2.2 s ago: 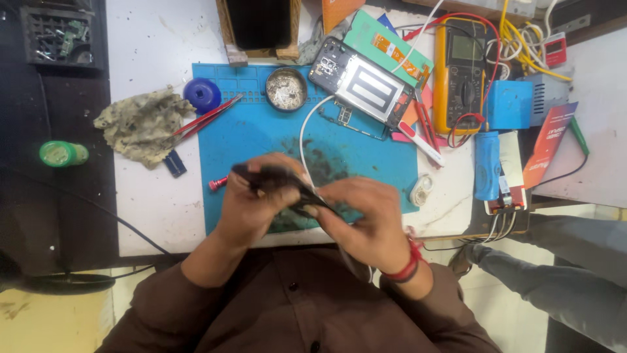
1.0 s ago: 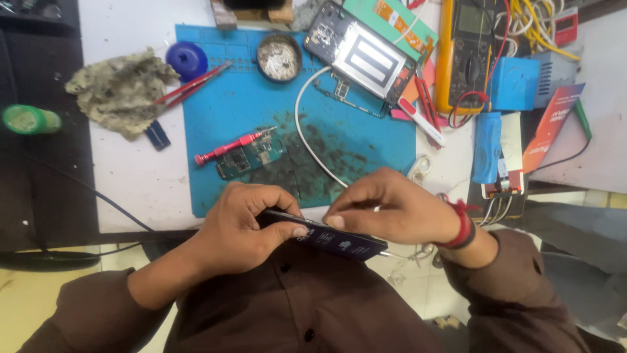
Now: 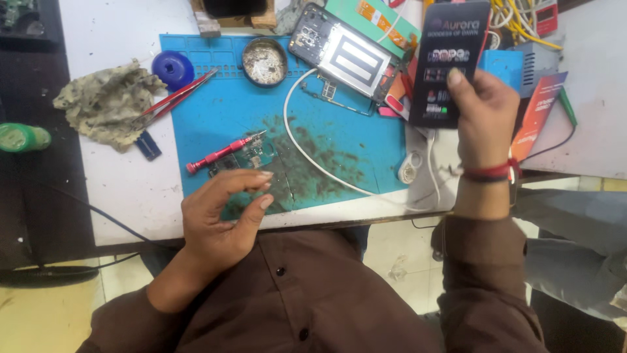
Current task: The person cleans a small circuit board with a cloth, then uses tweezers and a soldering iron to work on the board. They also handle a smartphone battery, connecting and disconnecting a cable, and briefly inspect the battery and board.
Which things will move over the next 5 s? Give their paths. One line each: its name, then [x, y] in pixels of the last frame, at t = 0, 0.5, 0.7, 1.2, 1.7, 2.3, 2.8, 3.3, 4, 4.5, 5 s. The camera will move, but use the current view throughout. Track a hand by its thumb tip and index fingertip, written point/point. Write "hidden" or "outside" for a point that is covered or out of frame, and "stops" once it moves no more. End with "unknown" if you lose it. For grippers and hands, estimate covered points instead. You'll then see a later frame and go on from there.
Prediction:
smartphone with printed black screen film: [449, 65] [424, 62] stops
opened phone with silver plate: [344, 53] [344, 53] [344, 53] [344, 53] [369, 72] [354, 53] stops
red precision screwdriver: [224, 151] [224, 151] [224, 151] [224, 151] [238, 141] [230, 140] [215, 107] [175, 98] stops
red tweezers: [180, 94] [180, 94] [180, 94] [180, 94] [180, 94] [180, 94] [180, 94] [174, 84] [334, 157] [312, 98] [285, 78]
stained cloth: [110, 103] [110, 103] [110, 103] [110, 103] [110, 103] [110, 103] [110, 103] [100, 75] [90, 106] stops
white and red utility knife: [397, 106] [397, 106] [397, 106] [378, 110] [410, 124] [384, 123] stops
white charging cable: [338, 179] [337, 182] [332, 181] [330, 182] [283, 136] stops
left hand: [269, 196]/[263, 178] [243, 186]/[233, 168] [246, 183]/[226, 150] [243, 179]/[220, 143] [225, 153]/[225, 139] [226, 151]/[224, 144] [191, 116]/[179, 101] [150, 102]/[146, 103] [253, 174]/[230, 134] [269, 136]/[244, 87] [278, 135]/[247, 81]
right hand: [447, 76]/[442, 73] [438, 77]/[455, 63] [399, 108]/[404, 98] [384, 116]/[389, 102] [405, 133]/[411, 124] [333, 141]/[343, 123] [277, 196]/[277, 180] [265, 213]/[261, 201] [318, 148]/[323, 143] [298, 101]/[302, 85] [279, 78]/[281, 65]

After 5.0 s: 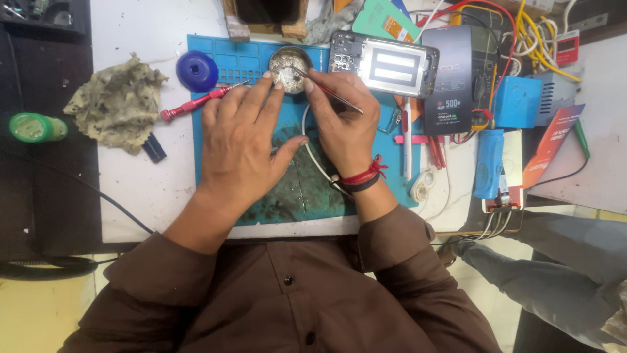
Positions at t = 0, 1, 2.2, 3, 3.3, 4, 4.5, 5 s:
red tweezers: [329, 92] [336, 179] [311, 176] [321, 184] [322, 185] [316, 181] [314, 178] [312, 177]
left hand: [302, 141]/[276, 86] [275, 177]/[260, 152] [274, 171]/[266, 150] stops
right hand: [309, 85]/[312, 72] [323, 176]/[322, 160] [300, 176]/[297, 166] stops

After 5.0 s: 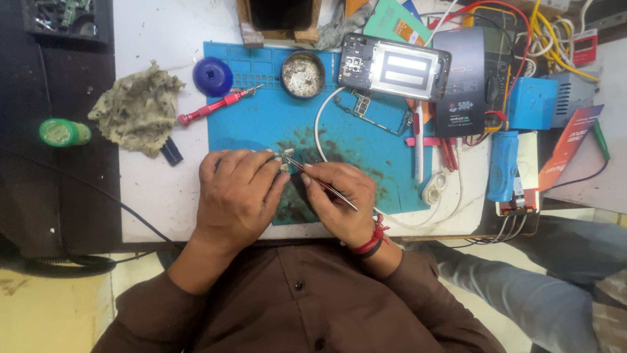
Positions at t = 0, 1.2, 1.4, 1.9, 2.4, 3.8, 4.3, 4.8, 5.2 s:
red tweezers: [323, 184] [329, 192] [330, 191] [283, 222] [134, 320] [250, 185] stops
small green circuit board: [282, 160] [270, 161] [270, 163] [275, 174] [275, 174] [272, 178] [272, 160] stops
left hand: [285, 176]/[277, 161] [285, 180]/[277, 163] [284, 179]/[275, 160] [267, 219]/[274, 202] [171, 287]/[139, 288] [274, 179]/[263, 172] [276, 177]/[270, 173] stops
right hand: [308, 181]/[310, 171] [314, 183]/[314, 175] [314, 181]/[317, 172] [329, 201]/[314, 189] outside [332, 206]/[334, 198] [324, 205]/[331, 200] stops

